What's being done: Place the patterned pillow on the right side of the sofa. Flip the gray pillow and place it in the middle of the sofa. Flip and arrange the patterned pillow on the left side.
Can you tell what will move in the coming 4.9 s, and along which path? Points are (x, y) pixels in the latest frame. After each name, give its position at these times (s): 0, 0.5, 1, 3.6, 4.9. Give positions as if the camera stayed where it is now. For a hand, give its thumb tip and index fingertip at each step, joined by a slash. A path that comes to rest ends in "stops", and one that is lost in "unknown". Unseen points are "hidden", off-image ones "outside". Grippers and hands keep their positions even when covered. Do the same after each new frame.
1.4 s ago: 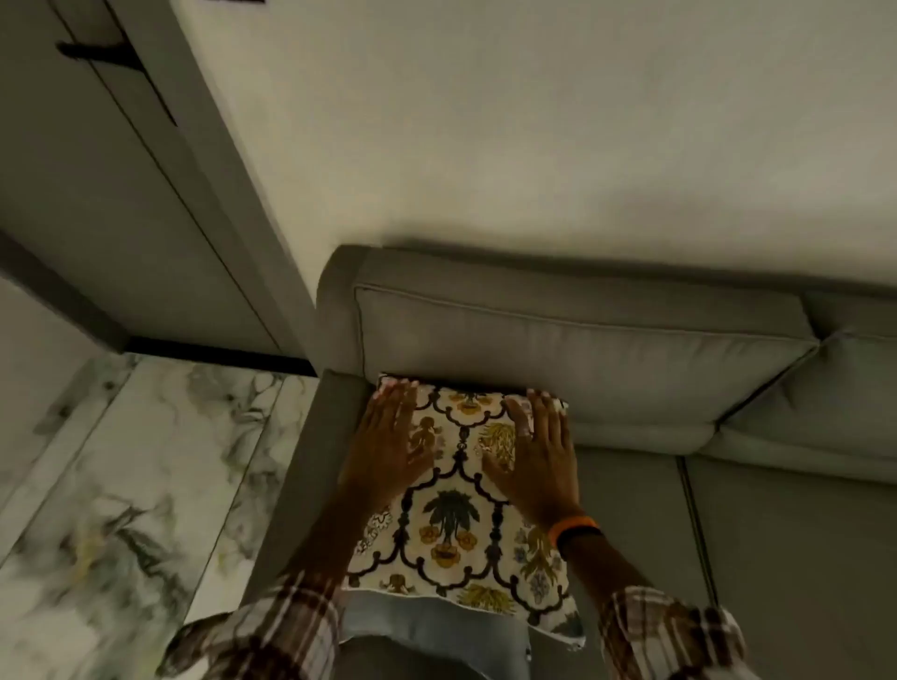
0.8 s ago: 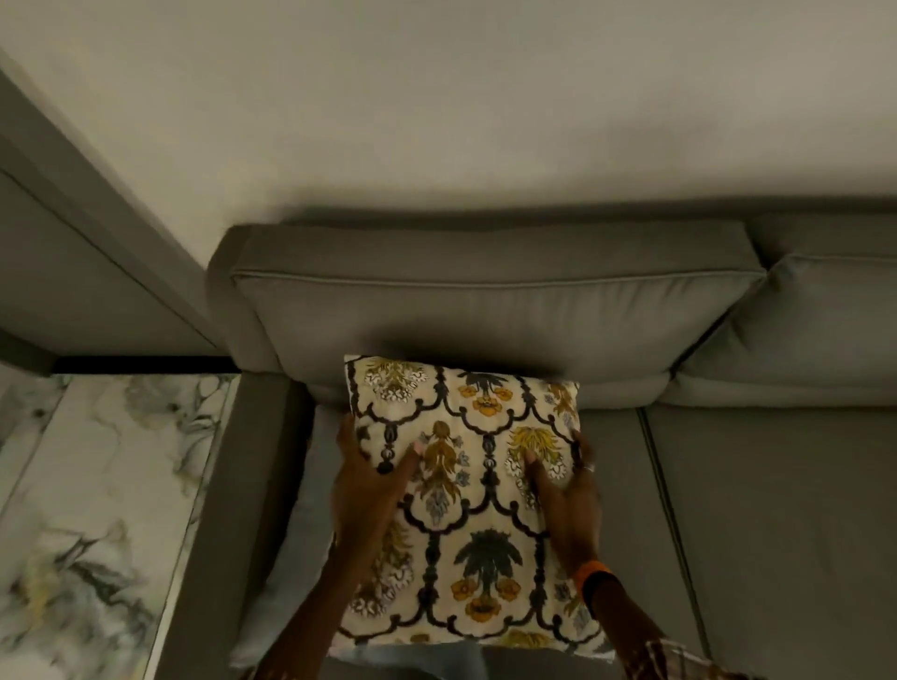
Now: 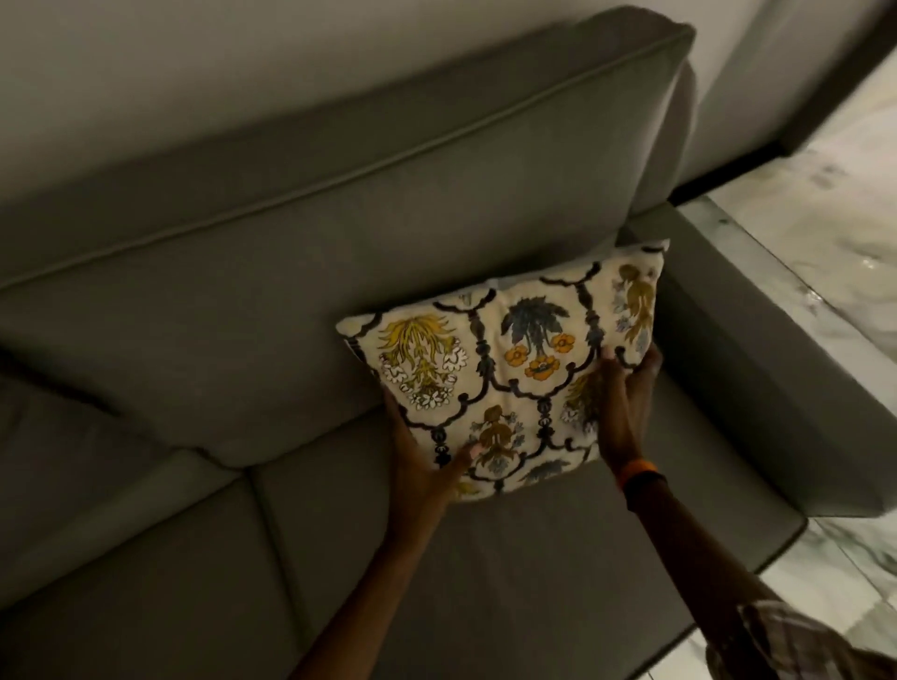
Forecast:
floral patterned pillow with gray back: (512, 376) (595, 292) (610, 311) stops
floral patterned pillow with gray back: hidden hidden hidden (128, 539) outside
left hand: (478, 452)/(396, 385) (587, 360)/(512, 300) (505, 434)/(453, 370) (57, 577)/(102, 559) outside
right hand: (606, 348)/(631, 331) (673, 262)/(681, 253) (551, 394)/(597, 382) (323, 429)/(316, 427) outside

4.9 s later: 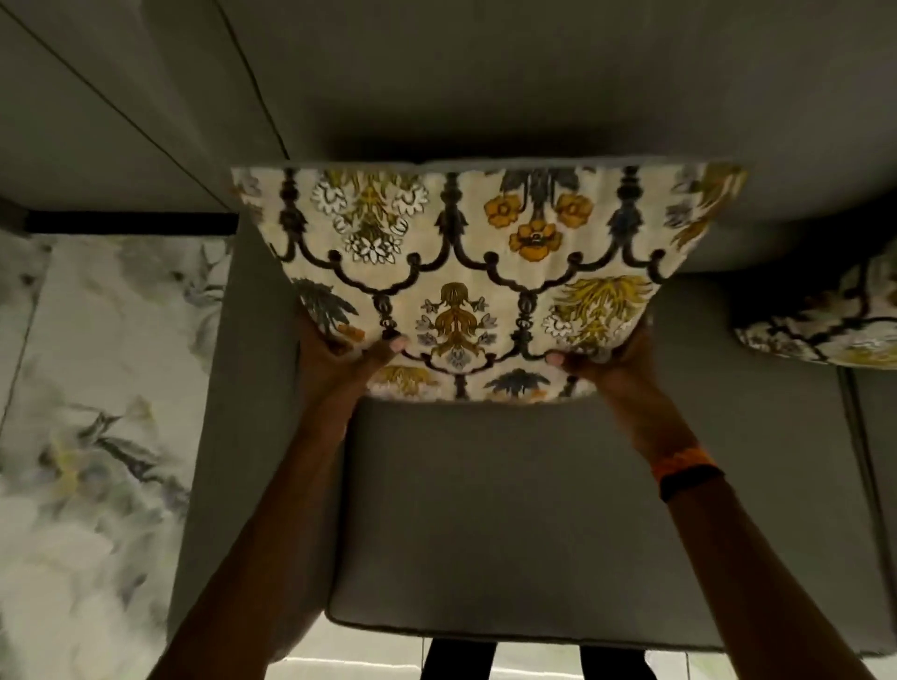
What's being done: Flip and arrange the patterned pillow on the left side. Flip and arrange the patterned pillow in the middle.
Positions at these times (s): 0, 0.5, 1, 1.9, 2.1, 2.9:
floral patterned pillow with gray back: (838, 311) (838, 311) (838, 311) outside outside outside
floral patterned pillow with gray back: (469, 273) (458, 264) (447, 268) (447, 287) stops
left hand: (407, 350)/(338, 293) (402, 312)/(339, 274) (437, 355)/(410, 303) (875, 363)/(785, 270) outside/(879, 257) outside
right hand: (537, 365)/(590, 293) (519, 324)/(562, 274) (484, 340)/(501, 294) outside outside outside

